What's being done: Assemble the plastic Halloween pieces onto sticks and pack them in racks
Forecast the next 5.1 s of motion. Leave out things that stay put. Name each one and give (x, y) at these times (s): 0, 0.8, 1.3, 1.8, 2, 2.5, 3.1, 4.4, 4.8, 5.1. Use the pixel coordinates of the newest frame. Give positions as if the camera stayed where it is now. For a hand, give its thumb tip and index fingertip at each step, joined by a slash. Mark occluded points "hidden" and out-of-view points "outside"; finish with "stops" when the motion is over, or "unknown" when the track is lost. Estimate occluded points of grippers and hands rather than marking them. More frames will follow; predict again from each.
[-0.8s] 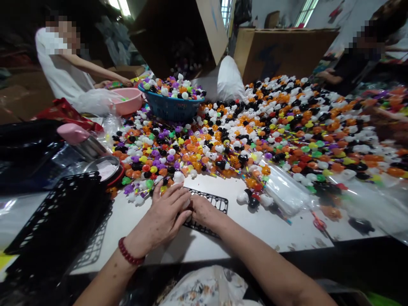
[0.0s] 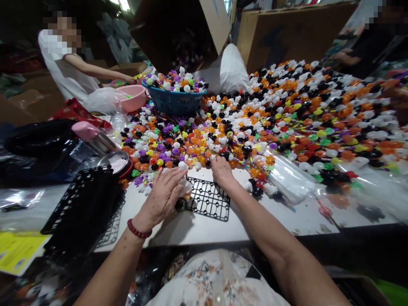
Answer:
white ghost stick with red collar: hidden hidden hidden hidden hidden (203, 168) (202, 171) (190, 178) stops
left hand: (180, 187)/(188, 174) (184, 188)/(192, 172) (184, 189)/(194, 176) (181, 187)/(190, 175) (182, 188)/(190, 175) (183, 187)/(191, 175) (182, 185)/(191, 173) (180, 182)/(186, 171) (186, 187)/(196, 177) (186, 185)/(194, 178)
right hand: (217, 167)/(211, 161) (191, 174)/(189, 176) (191, 179)/(189, 184) (223, 166)/(221, 167) (219, 166)/(217, 169) (196, 180)/(197, 179) (193, 183)/(195, 180) (189, 189)/(186, 187) stops

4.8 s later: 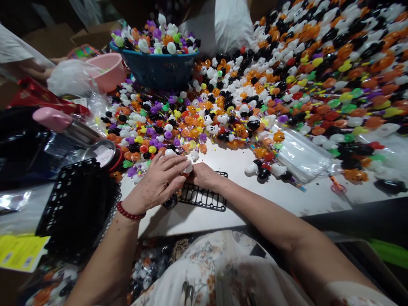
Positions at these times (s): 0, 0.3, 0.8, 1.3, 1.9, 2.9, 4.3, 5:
black plastic grid rack: (201, 190) (202, 190) (199, 191) (199, 189) (201, 197) (201, 199) (202, 197) (201, 195)
white ghost stick with red collar: (187, 167) (185, 169) (180, 173) hidden hidden (176, 185) stops
black Halloween stick: hidden hidden hidden hidden hidden (197, 168) (184, 169) (181, 161)
left hand: (182, 178)/(192, 165) (181, 176)/(191, 166) (176, 173)/(184, 174) (180, 175)/(182, 175) (178, 182)/(183, 181) (169, 170)/(177, 157) (182, 171)/(189, 168) (195, 250)/(206, 231)
right hand: (185, 180)/(183, 178) (186, 180)/(181, 176) (190, 183)/(182, 178) (220, 151)/(216, 146) (242, 142)/(235, 140) (205, 173)/(202, 172) (189, 175)/(186, 176) (250, 148)/(251, 143)

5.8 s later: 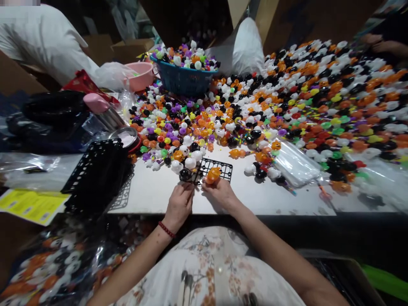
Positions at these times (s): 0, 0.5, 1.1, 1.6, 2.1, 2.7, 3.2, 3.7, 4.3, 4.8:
black plastic grid rack: (213, 173) (212, 174) (215, 172) (216, 171) (216, 170) (218, 171) (217, 169) stops
orange pumpkin stick: (220, 163) (201, 176) (203, 173) (199, 176) (200, 172) stops
white ghost stick with black collar: (273, 173) (273, 173) (273, 173) (273, 173) (267, 170) (258, 166) (216, 168) (208, 170) (199, 163) hidden
left hand: (193, 192)/(196, 186) (194, 190)/(198, 185) (201, 179)/(211, 168) (196, 176)/(201, 175) (197, 176)/(205, 171) (198, 175)/(204, 173) (194, 176)/(201, 167) (195, 177)/(204, 162) (196, 175)/(206, 159) (200, 173)/(211, 158)

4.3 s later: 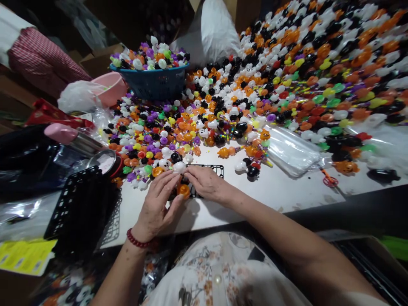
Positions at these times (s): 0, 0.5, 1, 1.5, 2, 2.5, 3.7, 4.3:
black stick with red collar: (252, 173) (252, 173) (243, 161) (210, 159) (195, 175) (200, 167) (190, 176) (195, 178)
left hand: (180, 195)/(184, 176) (185, 190)/(191, 173) (184, 190)/(191, 176) (183, 191)/(189, 177) (182, 192)/(189, 178) (183, 191)/(189, 177) (181, 192)/(184, 174) (189, 190)/(195, 170)
right hand: (186, 175)/(183, 179) (210, 173)/(202, 169) (254, 162)/(247, 159) (215, 172)/(213, 176) (207, 180)/(205, 178) (193, 179)/(193, 177) (191, 181)/(185, 177) (197, 183)/(192, 183)

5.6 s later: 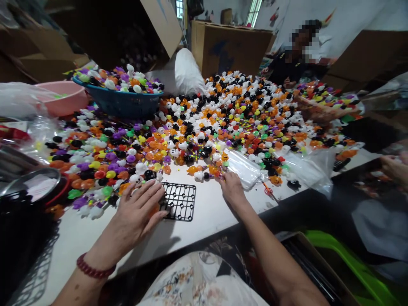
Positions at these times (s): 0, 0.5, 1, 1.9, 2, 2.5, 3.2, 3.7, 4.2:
orange pumpkin stick with red collar: (214, 171) (184, 193) (188, 203) (168, 181) (165, 181) hidden hidden hidden hidden
white ghost stick with black collar: (199, 175) (199, 175) (199, 175) (199, 175) (199, 175) (199, 175) (196, 183) (179, 187) (169, 178)
left hand: (164, 211)/(169, 191) (183, 199)/(179, 188) (189, 206)/(189, 202) (156, 196)/(165, 182) (156, 196)/(165, 180) (163, 202)/(172, 184) (160, 200)/(165, 186) stops
right hand: (222, 179)/(222, 178) (201, 199)/(197, 196) (203, 201)/(204, 199) (166, 188)/(164, 186) (166, 187)/(162, 186) (169, 194)/(160, 196) (213, 187)/(211, 189) (195, 192)/(193, 193) (162, 193)/(161, 185)

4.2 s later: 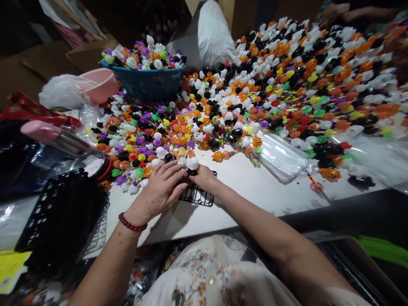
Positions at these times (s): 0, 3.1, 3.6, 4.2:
black plastic grid rack: (195, 187) (203, 208) (204, 204) (211, 200)
white ghost stick with black collar: (193, 165) (198, 182) hidden hidden
orange pumpkin stick with orange collar: (219, 156) (219, 156) (219, 156) (199, 174)
left hand: (183, 185)/(189, 172) (191, 190)/(204, 179) (194, 193)/(197, 185) (189, 186)/(199, 178)
right hand: (185, 177)/(184, 169) (188, 187)/(185, 182) (236, 157)/(227, 154) (202, 166)/(196, 164)

